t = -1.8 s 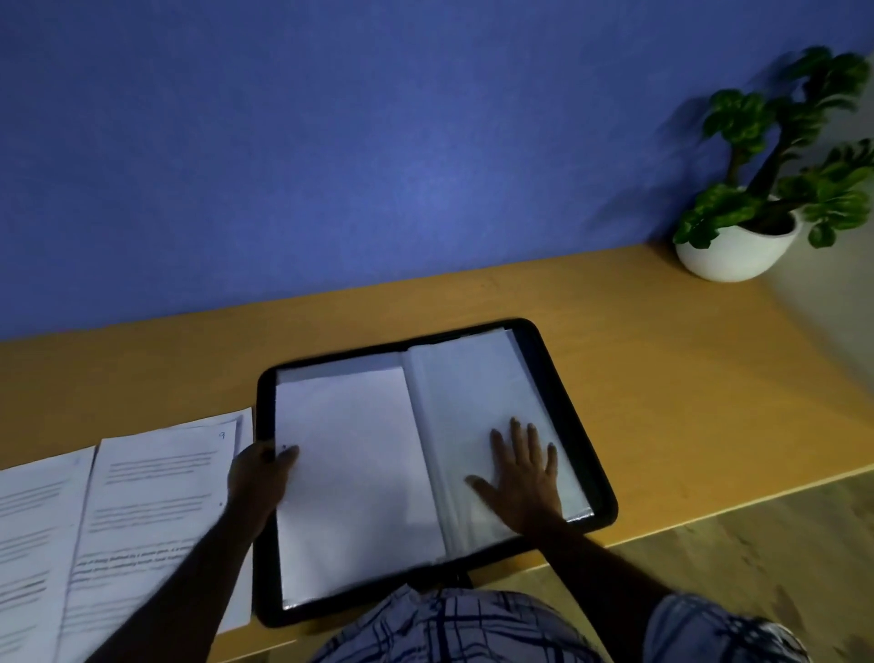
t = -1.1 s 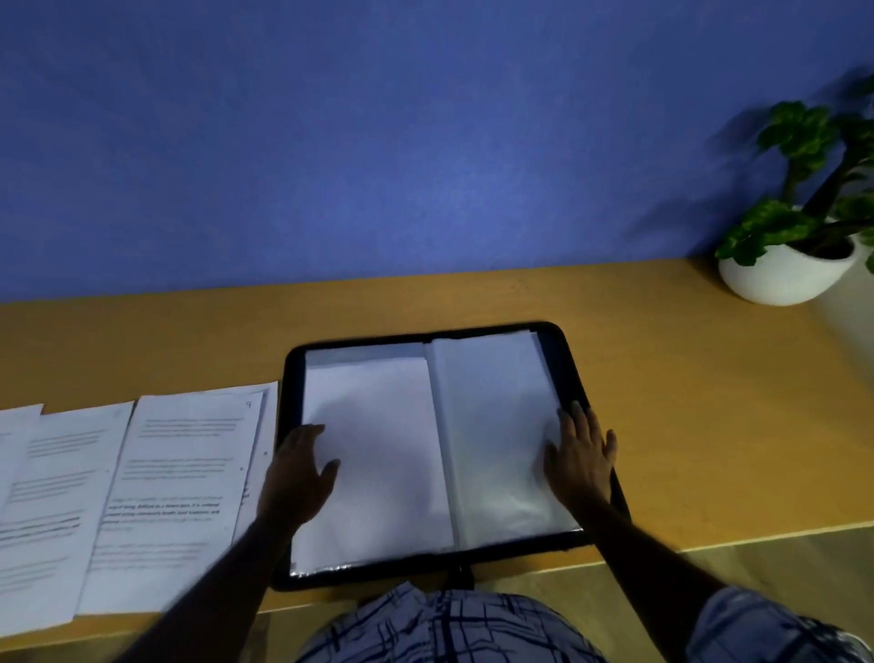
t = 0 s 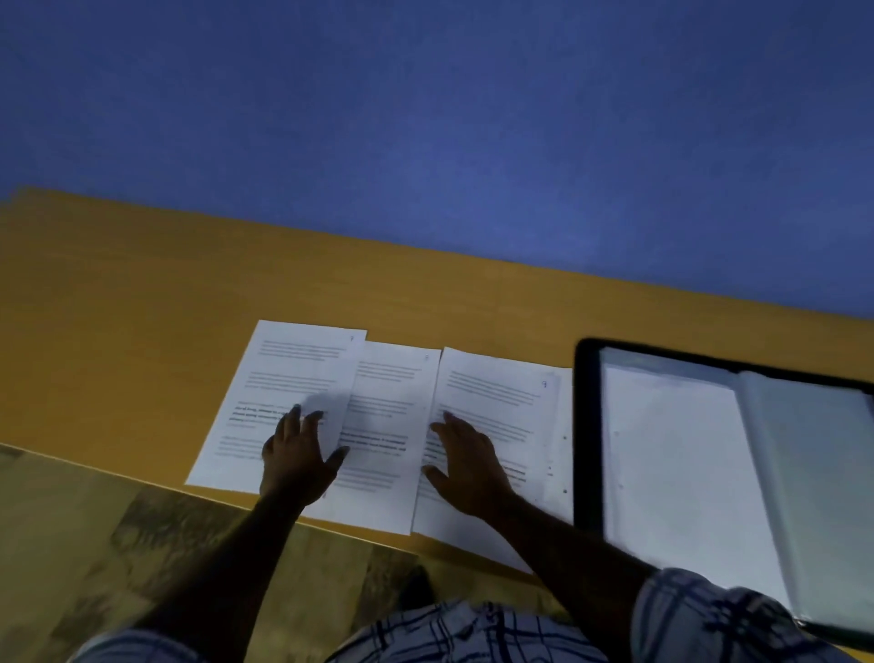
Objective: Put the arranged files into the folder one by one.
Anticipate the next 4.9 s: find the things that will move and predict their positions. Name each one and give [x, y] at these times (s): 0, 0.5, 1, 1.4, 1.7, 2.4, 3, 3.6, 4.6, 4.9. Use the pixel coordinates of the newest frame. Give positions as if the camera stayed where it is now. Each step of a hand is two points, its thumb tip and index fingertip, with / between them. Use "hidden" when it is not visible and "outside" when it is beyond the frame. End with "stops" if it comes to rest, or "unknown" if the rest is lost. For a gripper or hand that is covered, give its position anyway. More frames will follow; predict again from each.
printed sheet numbered 7: [281, 407] [281, 407] [289, 407] [349, 419] [400, 414] [559, 434] [684, 454] [816, 436] [872, 296] [865, 289]
left hand: [348, 447]/[317, 413] [346, 452]/[316, 425] [327, 437]/[321, 440] [389, 457]/[387, 435] [431, 457]/[418, 441] [525, 424]/[515, 411] [658, 444]/[652, 431] [738, 421]/[730, 415] [776, 425]/[779, 406] [776, 413]/[777, 416]
right hand: [423, 464]/[434, 419] [401, 463]/[422, 411] [368, 440]/[408, 407] [373, 404]/[379, 410] [439, 425]/[434, 403] [636, 465]/[627, 442] [789, 463]/[783, 461] outside outside outside

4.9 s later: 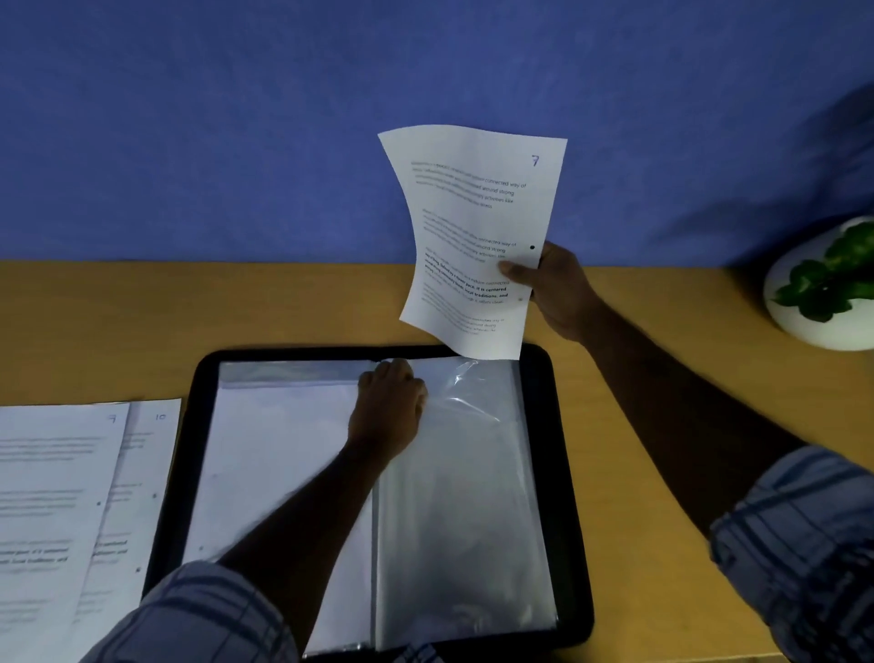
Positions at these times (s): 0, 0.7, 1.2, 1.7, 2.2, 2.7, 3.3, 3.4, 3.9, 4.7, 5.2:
printed sheet numbered 7: [471, 249] [422, 233] [436, 268] [472, 278] [478, 284] [475, 287] [468, 289] [469, 290] [465, 289] [463, 297] [462, 303]
left hand: [412, 401]/[415, 404] [435, 402]/[441, 390] [434, 404]/[441, 390] [382, 342]/[366, 320] [405, 355]/[394, 331] [396, 348]/[388, 327] [411, 370]/[398, 335] [404, 349]/[392, 331] [406, 367]/[389, 337] [413, 380]/[403, 364] [420, 365]/[410, 362]
right hand: [498, 266]/[496, 244] [435, 259]/[433, 237] [478, 295]/[477, 278] [515, 297]/[509, 272] [517, 296]/[512, 271] [511, 297]/[506, 270] [509, 298]/[501, 270] [507, 298]/[500, 271] [499, 291]/[493, 275] [497, 309]/[498, 283] [494, 339]/[493, 309]

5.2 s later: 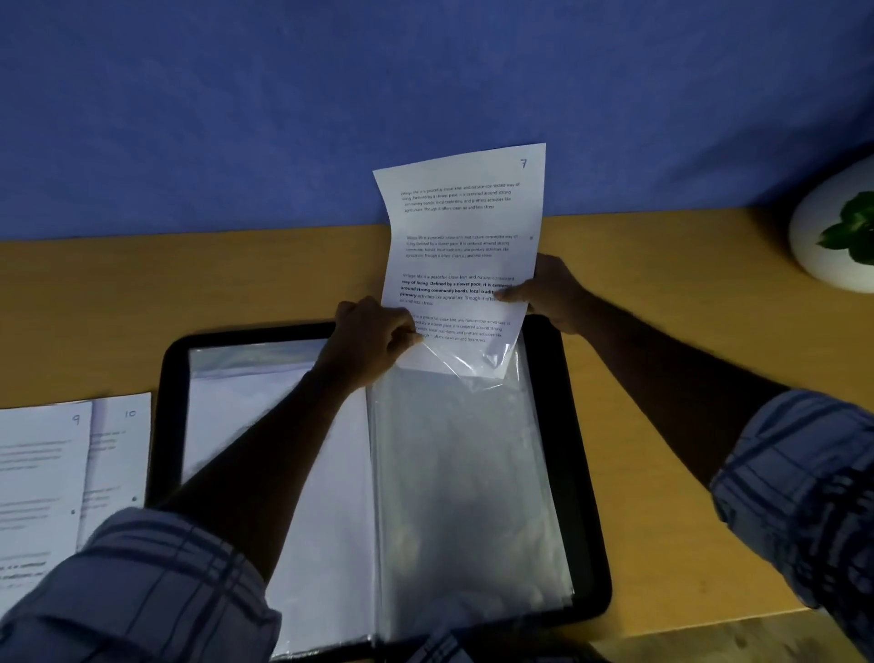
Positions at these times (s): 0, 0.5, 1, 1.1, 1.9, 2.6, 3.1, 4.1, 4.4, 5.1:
printed sheet numbered 7: [457, 264] [451, 273] [446, 276] [445, 276] [440, 279] [440, 297] [443, 333] [451, 389] [456, 422] [465, 483]
left hand: [415, 338]/[404, 334] [417, 333]/[401, 329] [532, 495]/[519, 432] [540, 495]/[524, 431] [547, 494]/[531, 430] [490, 437]/[450, 386] [496, 439]/[456, 386] stops
right hand: [495, 303]/[493, 269] [493, 307]/[492, 280] [505, 316]/[496, 277] [507, 324]/[496, 277] [497, 286]/[498, 274] [493, 288]/[488, 273] [488, 294]/[488, 284] [481, 291]/[478, 271] [489, 320]/[477, 310] [470, 344]/[464, 346]

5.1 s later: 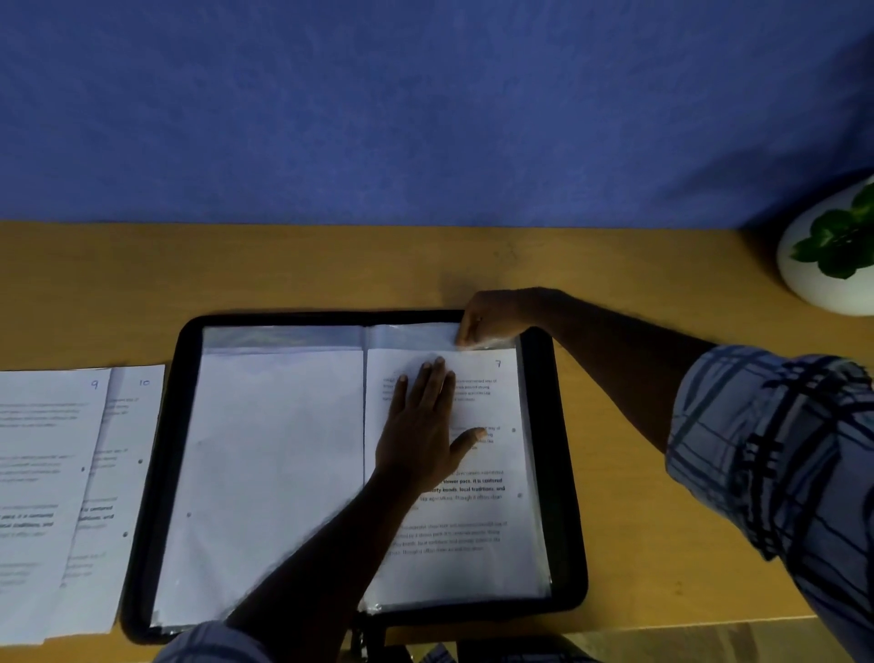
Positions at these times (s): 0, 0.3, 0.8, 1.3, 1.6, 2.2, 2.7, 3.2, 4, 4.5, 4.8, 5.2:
printed sheet numbered 7: [451, 472] [450, 473] [450, 473] [440, 477] [430, 479] [287, 498] [270, 482] [269, 465] stops
printed sheet numbered 8: hidden hidden outside outside outside outside outside outside outside outside outside [56, 504]
clear plastic folder sleeve: [452, 461] [452, 461] [452, 461] [441, 462] [433, 464] [288, 486] [271, 470] [269, 455] stops
left hand: [482, 425]/[447, 372] [474, 425]/[445, 368] [380, 498]/[383, 458] [375, 548]/[389, 500] [400, 535]/[394, 500] [234, 494]/[209, 541] [188, 570]/[174, 527] [40, 542]/[41, 507] outside outside outside outside
right hand: [463, 339]/[458, 342] [485, 302]/[479, 306] [492, 460]/[544, 447] [518, 492]/[531, 498] [496, 504]/[509, 508] [350, 605]/[382, 519] [238, 626]/[282, 511] [127, 565]/[185, 497] outside outside outside [134, 491]/[169, 481]

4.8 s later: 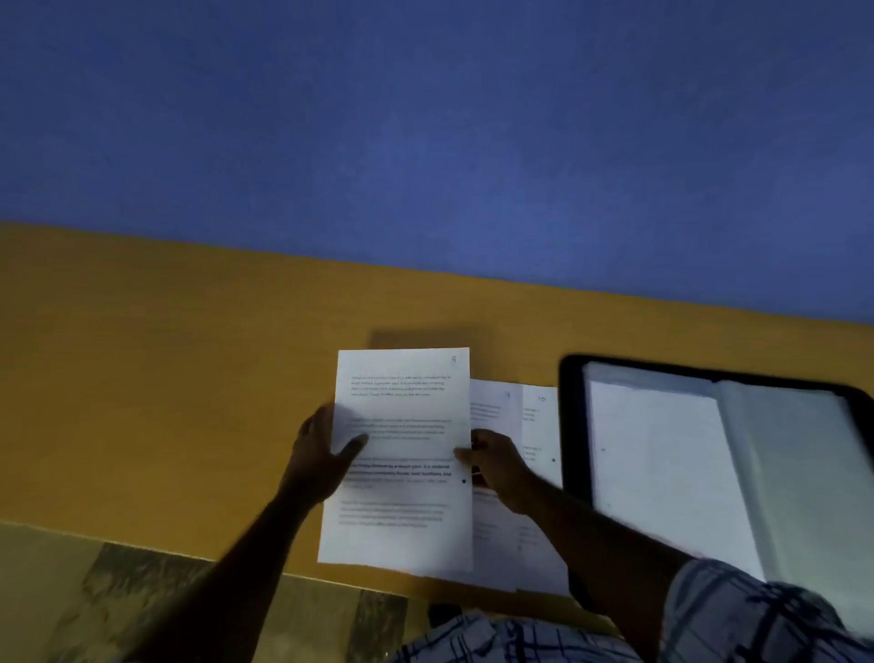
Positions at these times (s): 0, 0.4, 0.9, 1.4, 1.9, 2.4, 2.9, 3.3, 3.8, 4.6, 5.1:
printed sheet numbered 8: [400, 458] [552, 476] [721, 504] [827, 496] outside outside [830, 268] [808, 281] [809, 319] [796, 320] [773, 324]
clear plastic folder sleeve: [806, 499] [806, 499] [806, 499] [806, 499] [806, 499] [806, 499] [807, 508] [829, 501] [851, 497] stops
left hand: [367, 434]/[334, 410] [488, 452]/[496, 447] [650, 482]/[651, 467] [751, 474]/[753, 467] [747, 438]/[741, 423] [767, 435]/[756, 397] [767, 413]/[767, 411] [780, 415]/[784, 414] [751, 355]/[737, 339] [731, 384]/[720, 368] [715, 382]/[700, 363]
right hand: [456, 453]/[452, 443] [615, 476]/[604, 477] [789, 503]/[772, 498] outside/[862, 489] outside outside [854, 311]/[851, 294] [833, 322]/[831, 308] [840, 339]/[834, 321] [838, 342]/[820, 323] [817, 358]/[801, 335]

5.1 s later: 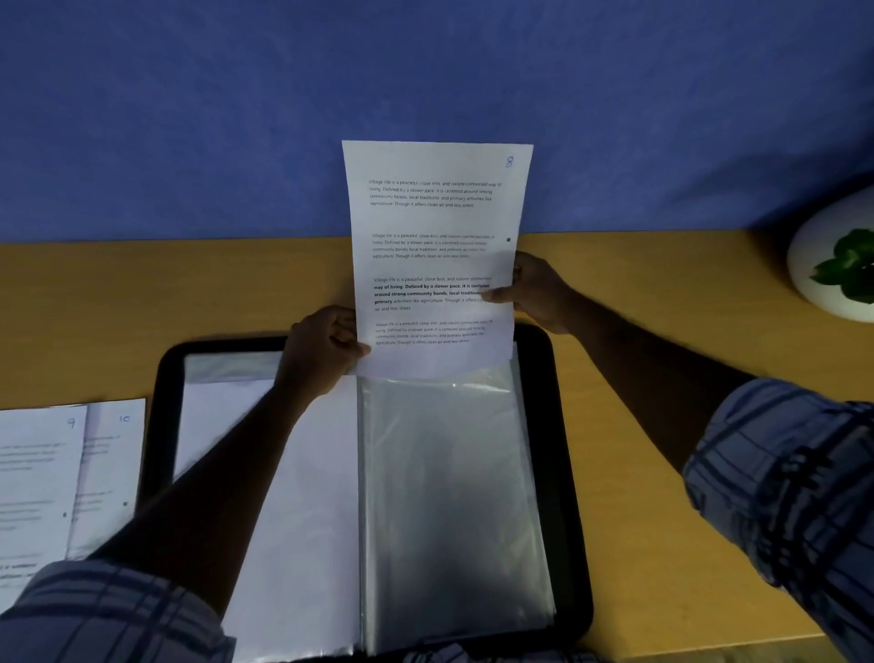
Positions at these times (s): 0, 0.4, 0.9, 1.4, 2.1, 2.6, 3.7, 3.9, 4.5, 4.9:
printed sheet numbered 8: [434, 262] [428, 265] [429, 260] [428, 264] [434, 267] [436, 272] [416, 261] [420, 258] [431, 246] [424, 264]
left hand: [367, 350]/[356, 326] [374, 347]/[360, 321] [381, 344]/[366, 327] [485, 358]/[479, 360] [485, 351]/[473, 352] [392, 369]/[392, 366] [428, 365]/[419, 358] [427, 361]/[417, 355] [448, 341]/[434, 326] [379, 326]/[371, 322]
right hand: [483, 301]/[483, 268] [488, 328]/[494, 291] [483, 333]/[488, 300] [480, 348]/[479, 307] [504, 352]/[485, 318] [507, 353]/[488, 320] [467, 341]/[465, 304] [475, 350]/[471, 308] [484, 320]/[489, 302] [507, 338]/[511, 320]

